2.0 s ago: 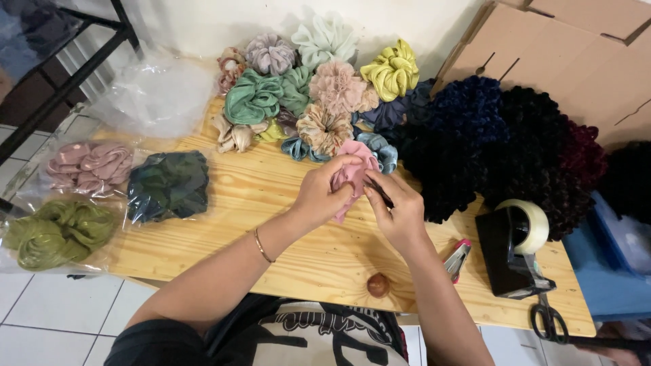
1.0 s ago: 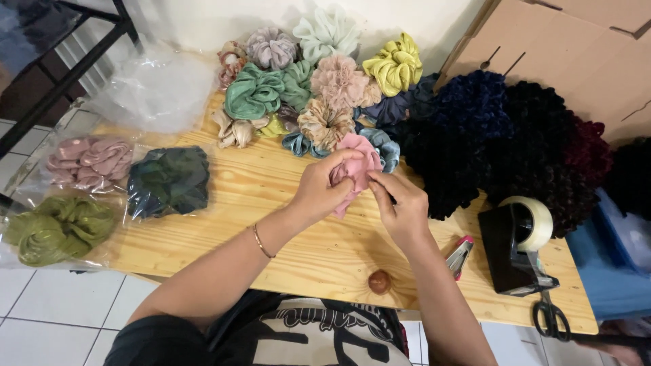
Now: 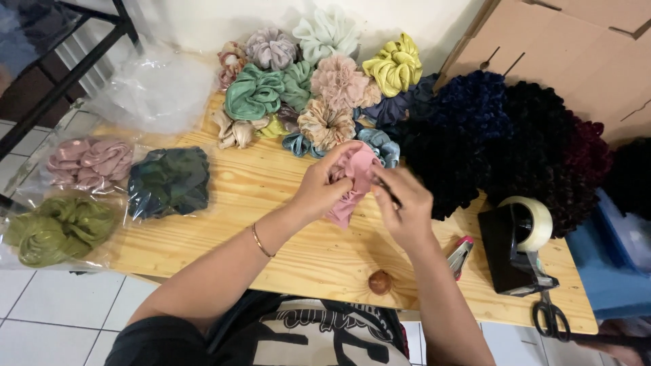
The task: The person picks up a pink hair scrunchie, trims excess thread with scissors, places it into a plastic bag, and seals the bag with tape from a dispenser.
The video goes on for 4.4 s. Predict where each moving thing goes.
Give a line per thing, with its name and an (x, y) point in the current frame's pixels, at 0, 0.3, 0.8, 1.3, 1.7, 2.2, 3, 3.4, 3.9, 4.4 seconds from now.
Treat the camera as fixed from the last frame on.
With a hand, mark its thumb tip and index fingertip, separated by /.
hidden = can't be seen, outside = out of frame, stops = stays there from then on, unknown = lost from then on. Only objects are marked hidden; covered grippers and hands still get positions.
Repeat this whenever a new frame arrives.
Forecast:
small black thread snips: (388, 191) (397, 188) (389, 198) (385, 200) (394, 193) (389, 195) (390, 198) (379, 192) (377, 204) (394, 196)
left hand: (348, 186)/(362, 146) (350, 181)/(364, 145) (351, 185)/(367, 157) (355, 176)/(359, 167) (348, 184)/(368, 158) (352, 190)/(368, 160) (347, 185)/(354, 144) (347, 185)/(349, 138) (354, 178)/(358, 137) (347, 183)/(358, 152)
right hand: (373, 186)/(370, 171) (383, 179)/(378, 164) (367, 193)/(364, 178) (365, 196)/(359, 182) (377, 185)/(373, 176) (372, 185)/(368, 177) (371, 190)/(360, 177) (367, 189)/(365, 175) (356, 198)/(351, 182) (379, 188)/(373, 177)

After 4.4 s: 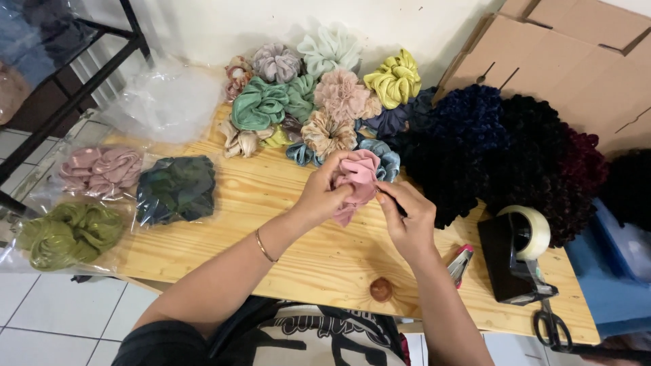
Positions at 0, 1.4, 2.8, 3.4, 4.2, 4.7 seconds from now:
small black thread snips: (395, 203) (383, 197) (383, 200) (379, 200) (389, 190) (382, 199)
left hand: (350, 190)/(360, 161) (360, 200)/(372, 168) (359, 194)/(364, 177) (359, 199)/(370, 172) (356, 196)/(366, 167) (357, 194)/(360, 158)
right hand: (380, 195)/(374, 185) (373, 194)/(369, 180) (371, 196)/(368, 182) (365, 194)/(366, 181) (379, 186)/(378, 173) (373, 193)/(368, 182)

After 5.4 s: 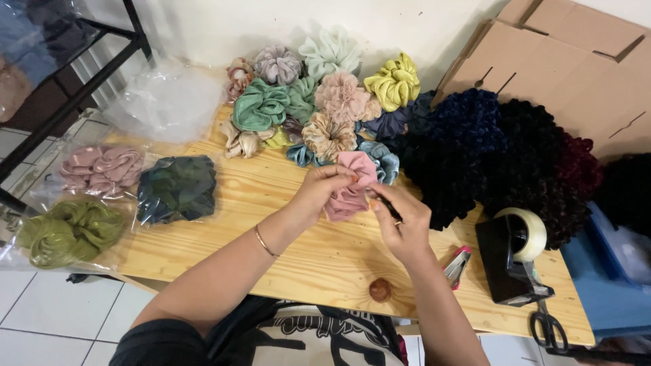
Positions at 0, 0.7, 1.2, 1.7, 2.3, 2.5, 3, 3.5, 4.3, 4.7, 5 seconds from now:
pink fabric scrunchie: (350, 186) (352, 172) (356, 179) (353, 181) (361, 185) (361, 185) (362, 185) (362, 185) (358, 188) (362, 188) (365, 188)
left hand: (356, 177)/(360, 171) (356, 192)/(367, 172) (354, 195)/(356, 166) (358, 185)/(352, 149) (357, 196)/(361, 162) (358, 195)/(362, 160) (357, 197)/(364, 154) (357, 195)/(364, 155) (357, 190)/(362, 160) (358, 193)/(365, 163) (354, 195)/(365, 166)

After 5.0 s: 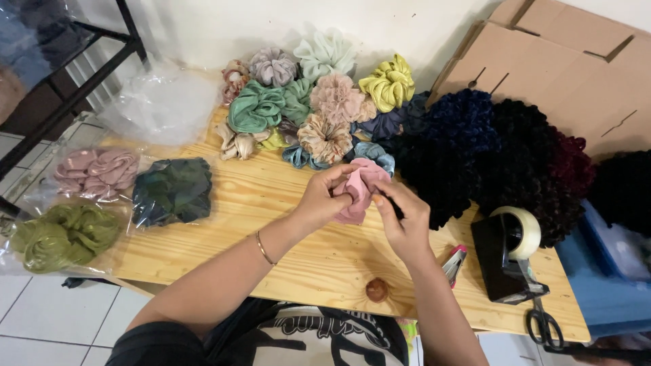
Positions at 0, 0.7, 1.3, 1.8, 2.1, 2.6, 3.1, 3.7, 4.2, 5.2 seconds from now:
small black thread snips: (393, 206) (379, 209) (382, 203) (380, 199) (385, 201) (394, 195) (390, 201) (387, 203) (376, 208) (398, 193)
left hand: (350, 196)/(360, 166) (351, 199)/(363, 162) (365, 198)/(372, 162) (367, 207)/(373, 164) (369, 208)/(374, 165) (364, 210)/(375, 164) (360, 210)/(369, 166) (354, 202)/(364, 160) (360, 186)/(370, 165) (363, 205)/(360, 163)
right hand: (375, 194)/(371, 182) (363, 203)/(358, 193) (370, 190)/(369, 182) (368, 190)/(372, 177) (372, 191)/(371, 182) (379, 187)/(386, 175) (373, 187)/(373, 181) (367, 196)/(367, 182) (358, 202)/(354, 190) (379, 188)/(387, 174)

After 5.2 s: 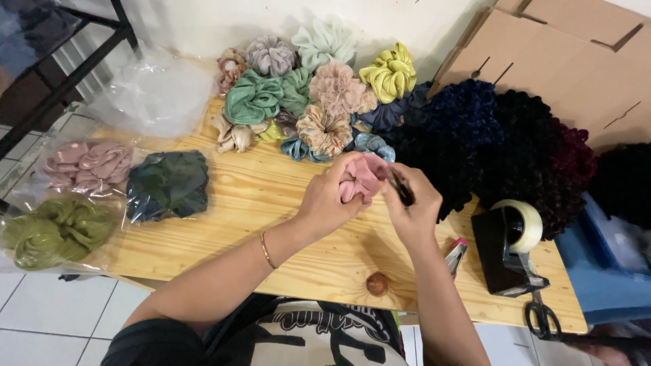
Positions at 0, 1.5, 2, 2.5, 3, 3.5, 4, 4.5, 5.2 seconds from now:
pink fabric scrunchie: (361, 178) (352, 195) (353, 188) (355, 188) (353, 183) (353, 187) (354, 192) (350, 165) (357, 173)
small black thread snips: (400, 187) (383, 189) (388, 190) (384, 202) (390, 194) stops
left hand: (364, 200)/(361, 156) (356, 184)/(358, 175) (357, 185)/(357, 172) (353, 177)/(354, 168) (359, 184)/(348, 152) (358, 185)/(361, 166) (350, 157)/(361, 169) (358, 185)/(366, 162) (355, 192)/(365, 167)
right hand: (380, 182)/(389, 167) (373, 185)/(366, 165) (378, 185)/(374, 167) (369, 189)/(359, 179) (383, 187)/(377, 180) (367, 192)/(366, 178) (372, 190)/(372, 177) (367, 195)/(369, 177) (370, 188)/(372, 171)

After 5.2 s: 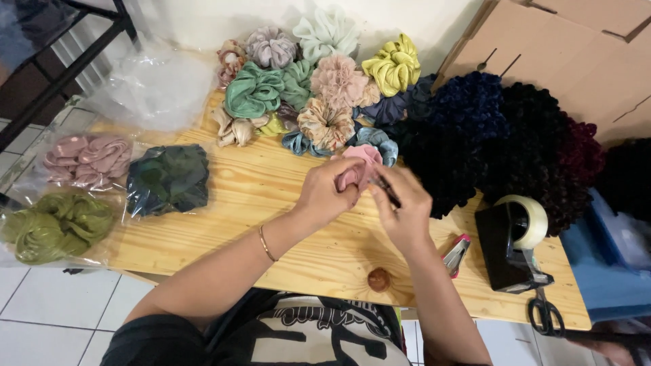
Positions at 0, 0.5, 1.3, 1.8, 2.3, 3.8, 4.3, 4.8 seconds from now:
pink fabric scrunchie: (359, 168) (359, 171) (360, 173) (359, 174) (361, 179) (360, 178) (363, 175) (348, 160)
small black thread snips: (388, 190) (394, 192) (397, 186) (392, 188) (405, 184) (423, 181) (401, 193) (400, 185)
left hand: (357, 187)/(367, 162) (355, 175)/(357, 157) (351, 184)/(365, 152) (354, 186)/(365, 155) (346, 186)/(360, 171) (348, 183)/(353, 155) (354, 185)/(367, 173) (336, 165)/(345, 149)
right hand: (371, 184)/(374, 166) (375, 185)/(374, 170) (383, 179)/(384, 164) (376, 180)/(375, 169) (393, 173)/(389, 165) (414, 163)/(408, 153) (381, 186)/(376, 172) (384, 179)/(382, 171)

